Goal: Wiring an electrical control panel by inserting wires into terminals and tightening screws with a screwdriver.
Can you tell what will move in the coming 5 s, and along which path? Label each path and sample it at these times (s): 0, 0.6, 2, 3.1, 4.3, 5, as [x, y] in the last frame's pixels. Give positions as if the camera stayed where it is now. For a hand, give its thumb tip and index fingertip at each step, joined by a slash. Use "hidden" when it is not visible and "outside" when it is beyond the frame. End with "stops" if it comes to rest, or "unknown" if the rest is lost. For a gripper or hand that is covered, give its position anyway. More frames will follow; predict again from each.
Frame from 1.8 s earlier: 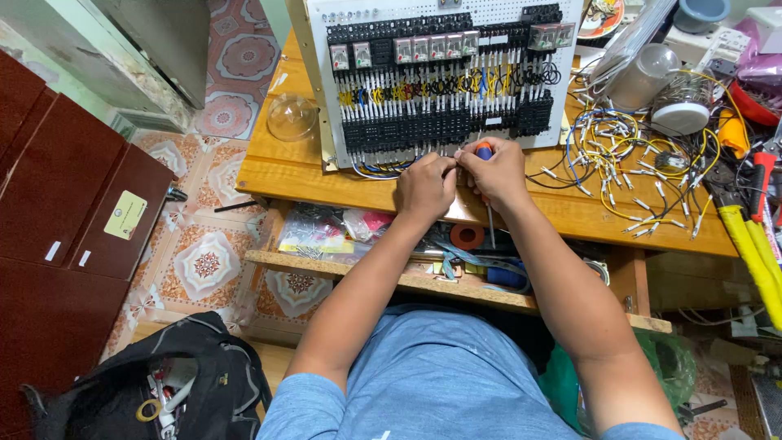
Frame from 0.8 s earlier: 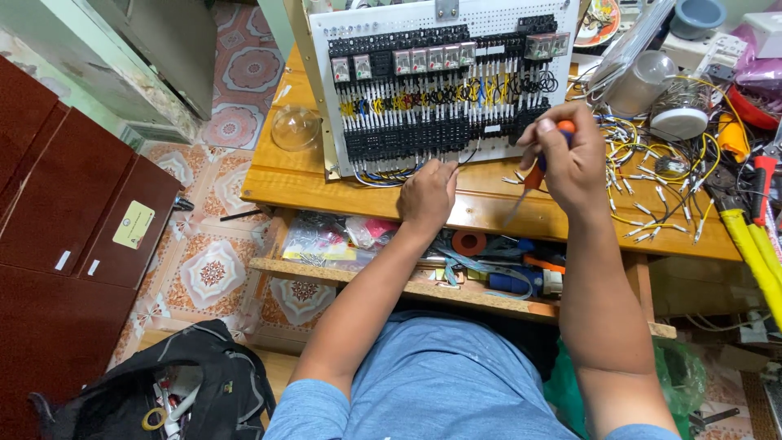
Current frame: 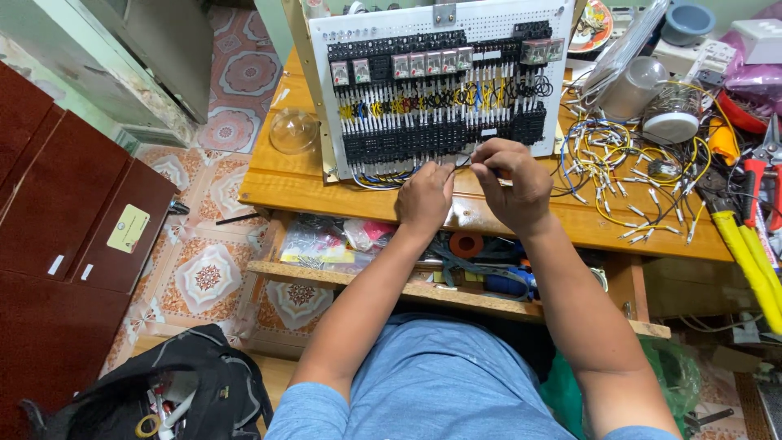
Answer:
orange and blue screwdriver: [479, 161] [478, 163] [472, 166] [470, 167] [470, 166] [493, 203]
right hand: [471, 167]/[484, 168] [480, 180]/[474, 165] [469, 183]/[472, 157] [469, 179]/[475, 168] [471, 178]/[471, 156] [478, 172]/[475, 169]

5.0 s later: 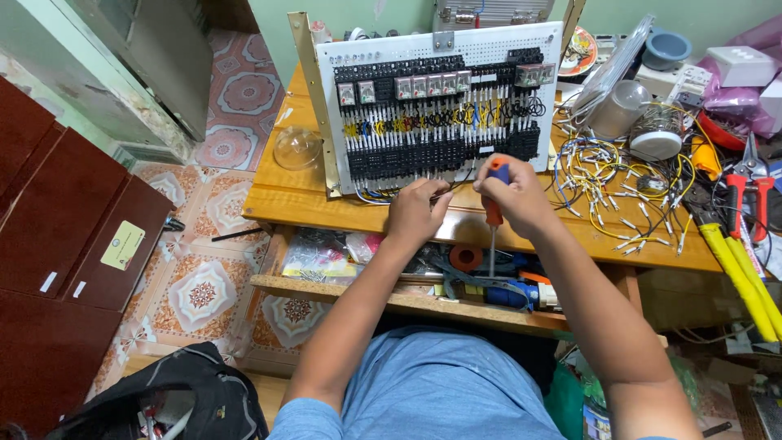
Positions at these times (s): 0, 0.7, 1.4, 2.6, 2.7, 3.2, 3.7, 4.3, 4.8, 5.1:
orange and blue screwdriver: [494, 215] [471, 233] [477, 234] [485, 232] [501, 232] [629, 185] [632, 183] [635, 189] [661, 191] [666, 193]
left hand: [447, 197]/[448, 188] [406, 202]/[402, 192] [406, 203]/[403, 196] [413, 200]/[407, 197] [411, 196]/[408, 194] [404, 192]/[401, 187] [401, 192]/[399, 187] stops
right hand: [479, 186]/[476, 183] [446, 210]/[438, 187] [454, 207]/[447, 185] [464, 205]/[456, 183] [480, 208]/[471, 185] [606, 187]/[609, 180] [612, 188]/[614, 176] [617, 191]/[618, 184] [650, 194]/[649, 193] [651, 190]/[656, 186]

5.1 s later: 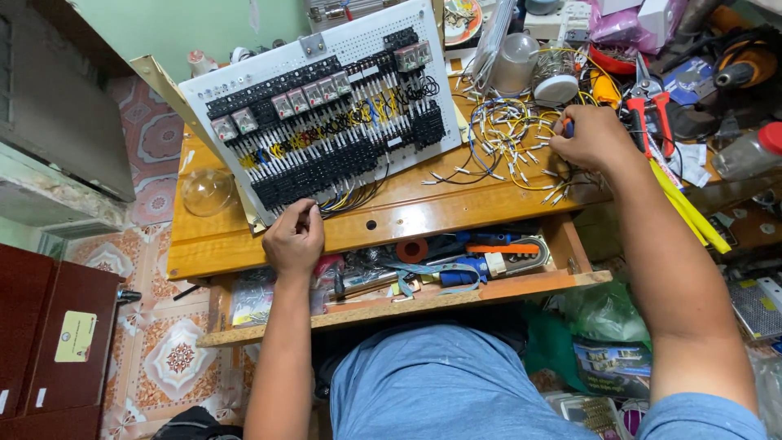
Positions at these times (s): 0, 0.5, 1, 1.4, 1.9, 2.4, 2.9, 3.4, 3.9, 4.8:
orange and blue screwdriver: [569, 137] [555, 143] [527, 140] [559, 137] [394, 216] [414, 236] stops
yellow jumper wire: hidden hidden [500, 130] [499, 84] [346, 189] [359, 213] [355, 221] [355, 218] [354, 236] [359, 251]
left hand: [312, 208]/[313, 205] [310, 209]/[311, 204] [311, 210]/[312, 205] [310, 210]/[310, 206] [344, 190]/[332, 173] [351, 223]/[354, 219] [358, 228]/[361, 223] [357, 225]/[358, 223] [357, 226]/[357, 221] [322, 217]/[321, 224]
right hand: [556, 138]/[559, 133] [541, 152]/[548, 143] [508, 143]/[508, 138] [518, 101]/[520, 101] [362, 217]/[366, 212] [369, 211]/[368, 203] [364, 225]/[365, 218] [362, 222]/[363, 214] [366, 223]/[366, 213] [374, 220]/[367, 208]

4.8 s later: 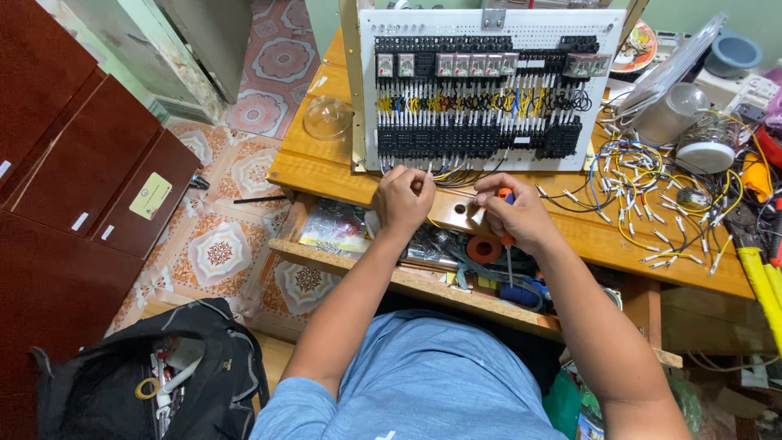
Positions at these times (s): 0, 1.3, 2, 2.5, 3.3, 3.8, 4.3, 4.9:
orange and blue screwdriver: [507, 235] [500, 215] [454, 178] [442, 181] [436, 174] [441, 171] [440, 170] [435, 173]
right hand: [480, 201]/[476, 188] [479, 229]/[476, 207] [454, 199]/[454, 196] [447, 194]/[444, 191] [439, 193]/[436, 184] [440, 192]/[433, 168] [432, 188]/[434, 168] [434, 196]/[437, 187]

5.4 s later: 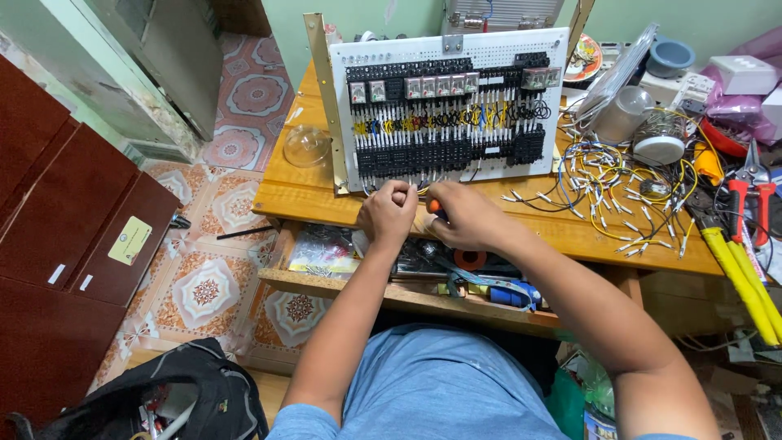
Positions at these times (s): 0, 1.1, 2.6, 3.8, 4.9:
orange and blue screwdriver: [437, 210] [504, 217] [491, 219] [493, 221] [516, 208]
yellow jumper wire: [423, 193] [444, 194] [441, 203] [456, 192] [461, 184]
left hand: [414, 188]/[407, 189] [424, 201]/[421, 194] [423, 199]/[420, 195] [463, 195]/[459, 191] [463, 189]/[460, 187]
right hand: [434, 224]/[431, 207] [474, 188]/[466, 179] [463, 189]/[461, 185] [466, 183]/[463, 184] [499, 161]/[491, 169]

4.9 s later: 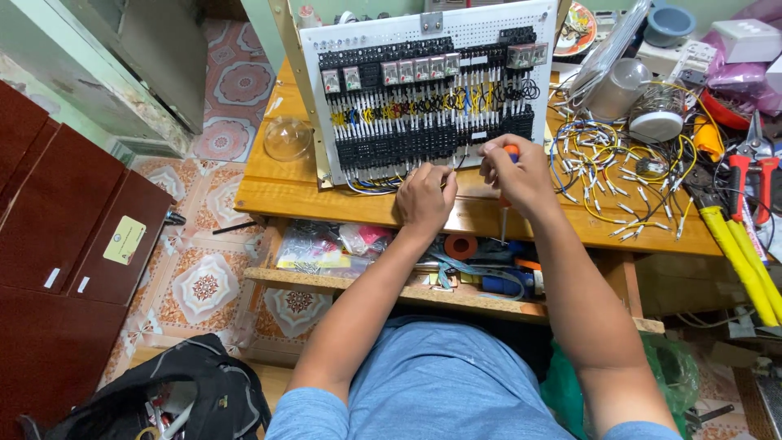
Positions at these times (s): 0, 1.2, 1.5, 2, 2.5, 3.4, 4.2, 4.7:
orange and blue screwdriver: [506, 196] [478, 162] [477, 162] [470, 166] stops
right hand: [486, 147]/[479, 156] [465, 173]/[477, 166] [477, 169]/[488, 153] [468, 177]/[475, 167] [470, 180]/[478, 165] [468, 176]/[483, 166] stops

